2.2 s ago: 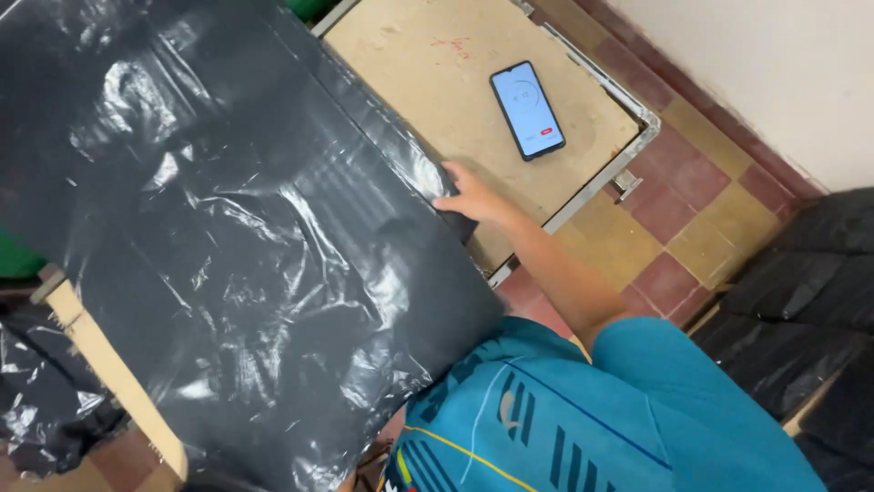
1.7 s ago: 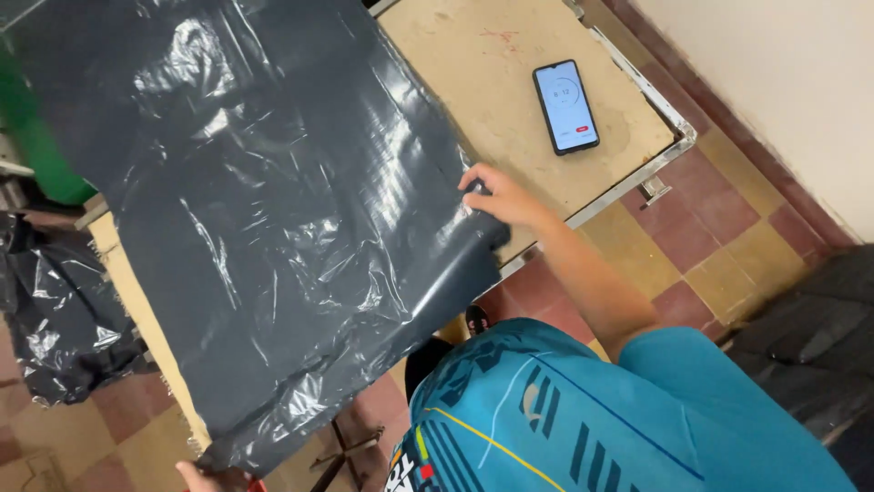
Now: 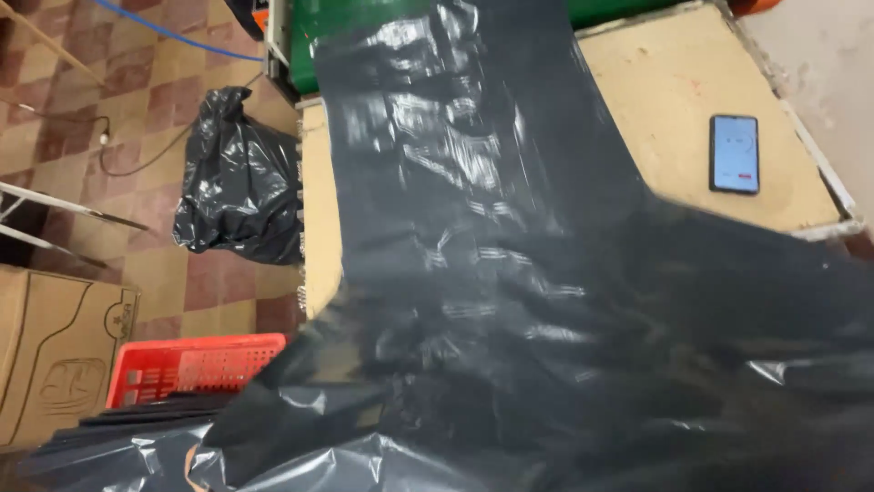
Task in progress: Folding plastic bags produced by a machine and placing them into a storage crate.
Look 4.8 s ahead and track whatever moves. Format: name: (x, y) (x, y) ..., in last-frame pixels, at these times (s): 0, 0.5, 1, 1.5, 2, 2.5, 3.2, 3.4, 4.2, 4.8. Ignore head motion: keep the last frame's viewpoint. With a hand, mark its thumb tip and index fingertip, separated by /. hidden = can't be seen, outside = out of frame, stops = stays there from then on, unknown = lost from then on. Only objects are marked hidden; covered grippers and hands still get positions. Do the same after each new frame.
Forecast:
black plastic bag bundle: (478, 287) (491, 147) (481, 121) (479, 121) (477, 157) (465, 156) (476, 152) (475, 153) (477, 187) (479, 180)
left hand: (236, 429)/(238, 427) (283, 144)/(284, 170) (356, 205)/(332, 223) (349, 238)/(345, 246) (367, 276)/(341, 282) (391, 260)/(358, 240) (431, 134)/(414, 121) (463, 127)/(447, 107) (355, 172)/(347, 159) (424, 143)/(406, 121)

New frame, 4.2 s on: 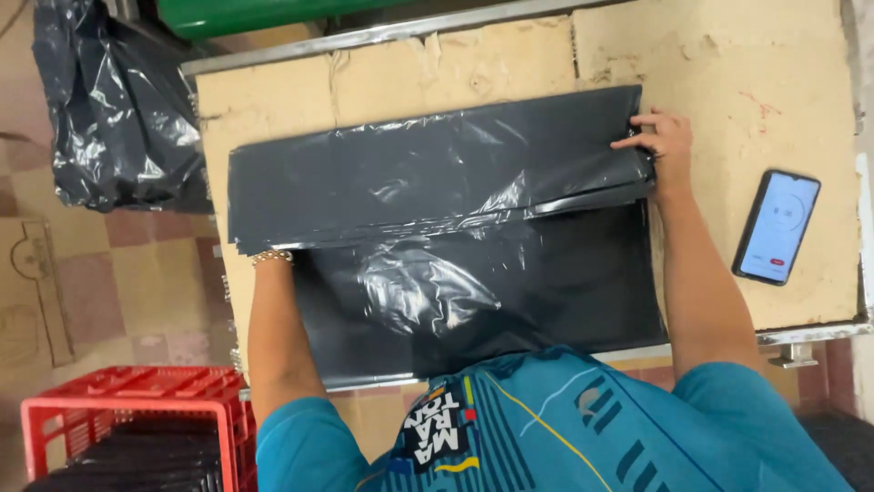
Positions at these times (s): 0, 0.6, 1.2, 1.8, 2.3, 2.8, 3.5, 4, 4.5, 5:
black plastic bag bundle: (451, 239) (454, 246) (448, 247) (448, 295) (451, 275) (462, 262) (464, 255) (460, 273) (461, 299) (520, 286)
left hand: (280, 196)/(266, 175) (377, 180)/(350, 140) (256, 160)/(246, 161) (258, 336)/(259, 326) (332, 367)/(292, 345) (415, 306)/(391, 264) (449, 257)/(423, 203) (351, 344)/(313, 299) (398, 405)/(380, 391) (439, 273)/(445, 259)
right hand: (624, 144)/(620, 139) (495, 157)/(485, 115) (596, 100)/(600, 91) (648, 261)/(652, 269) (597, 317)/(610, 295) (463, 298)/(470, 249) (463, 237)/(476, 187) (571, 267)/(587, 238) (405, 386)/(395, 354) (555, 344)/(525, 331)

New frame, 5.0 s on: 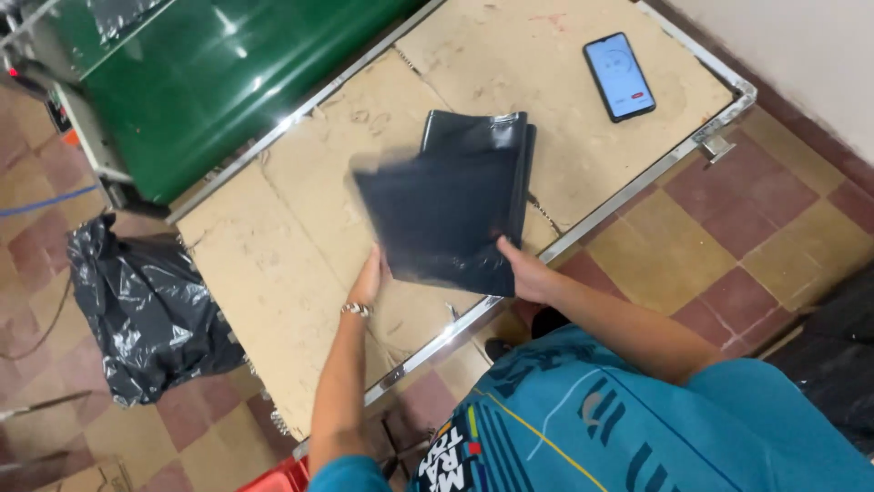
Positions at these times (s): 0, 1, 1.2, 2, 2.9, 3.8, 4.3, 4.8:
black plastic bag bundle: (448, 212) (483, 192) (485, 184) (394, 399) outside outside outside outside
left hand: (381, 235)/(391, 233) (438, 161)/(419, 160) (447, 145)/(428, 145) (375, 487)/outside outside outside outside outside
right hand: (496, 234)/(477, 247) (551, 189)/(548, 183) (535, 187)/(534, 175) (446, 335)/(440, 333) outside outside outside outside

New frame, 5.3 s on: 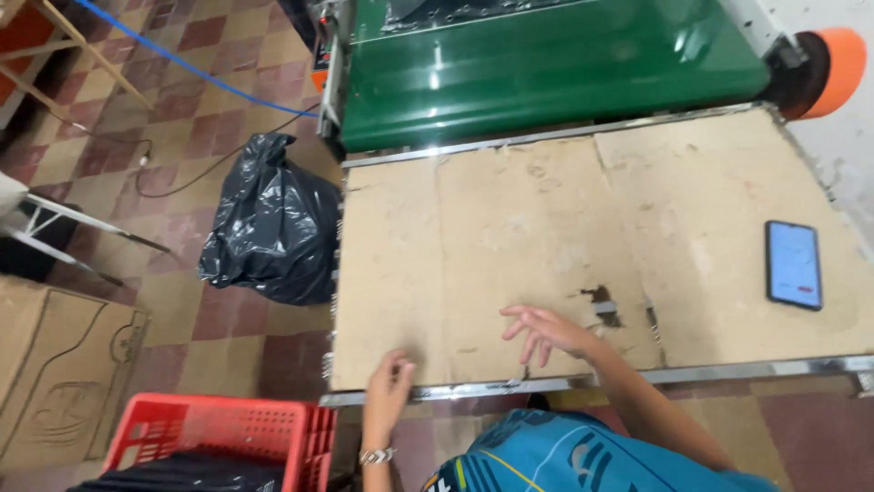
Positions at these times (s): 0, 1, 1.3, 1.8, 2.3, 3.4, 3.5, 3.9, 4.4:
black plastic bag bundle: (457, 10) (457, 10) (457, 10) (504, 60) (531, 79) (531, 165) (533, 158) (550, 175) (538, 178)
left hand: (411, 366)/(408, 353) (501, 172)/(499, 179) (485, 128)/(494, 138) (459, 108)/(456, 126) (469, 149)/(463, 158) (418, 62)/(403, 31) (423, 117)/(393, 98) (411, 277)/(390, 285) (390, 292)/(387, 300)
right hand: (519, 315)/(501, 313) (627, 262)/(642, 237) (630, 261)/(639, 237) (627, 259)/(638, 236) (652, 211)/(673, 184) (713, 170)/(708, 144) (673, 148)/(677, 147) (686, 253)/(693, 256) (672, 260)/(695, 251)

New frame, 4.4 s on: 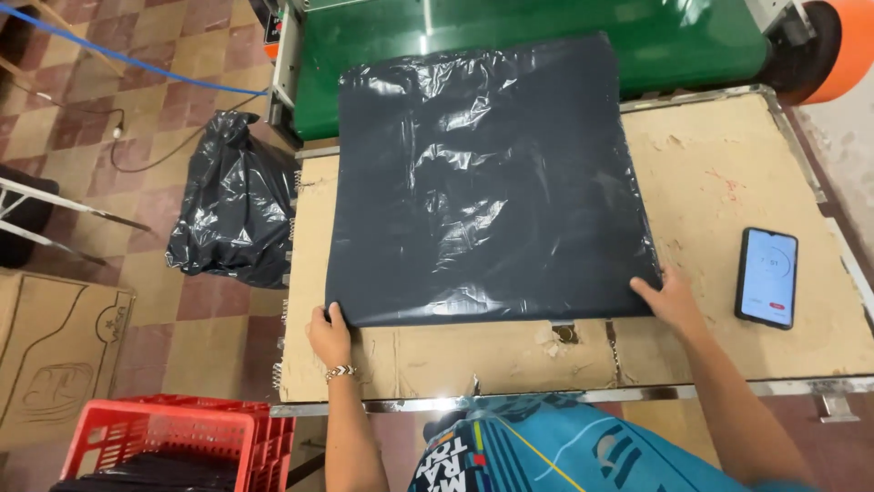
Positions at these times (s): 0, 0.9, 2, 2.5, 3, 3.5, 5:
black plastic bag bundle: (485, 189) (621, 143) (495, 60) (475, 98) (466, 137) (489, 150) (476, 256)
left hand: (334, 305)/(332, 312) (431, 295)/(411, 264) (471, 197)/(460, 169) (385, 217)/(376, 207) (423, 196)/(416, 172) (351, 172)/(344, 168) (420, 300)/(393, 271)
right hand: (629, 279)/(658, 266) (546, 286)/(565, 241) (579, 105)/(584, 95) (607, 185)/(601, 182) (505, 192)/(510, 168) (592, 134)/(594, 133) (520, 293)/(534, 249)

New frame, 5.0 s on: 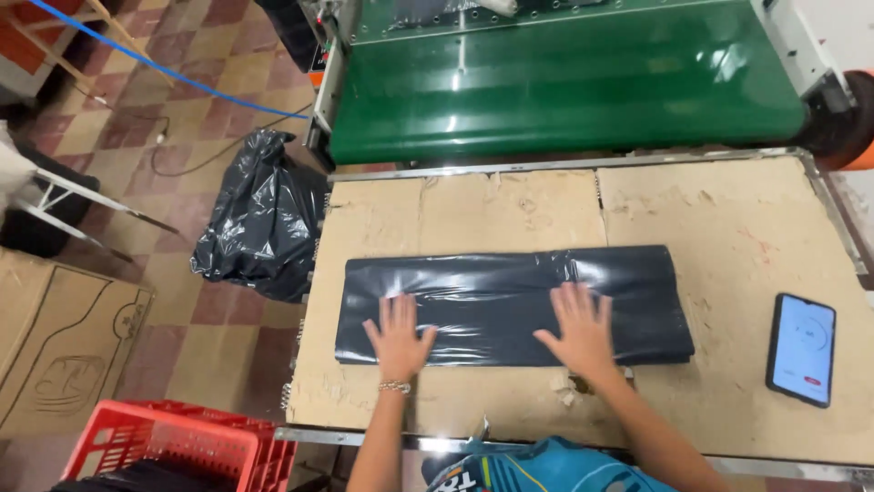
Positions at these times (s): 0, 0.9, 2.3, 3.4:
black plastic bag bundle: (508, 306) (505, 302) (562, 331) (355, 375)
left hand: (435, 329)/(411, 298) (406, 353)/(383, 306) (488, 317)/(478, 327) (278, 478)/(261, 486)
right hand: (537, 332)/(553, 290) (594, 294)/(612, 269) (568, 393)/(564, 392) (433, 386)/(438, 365)

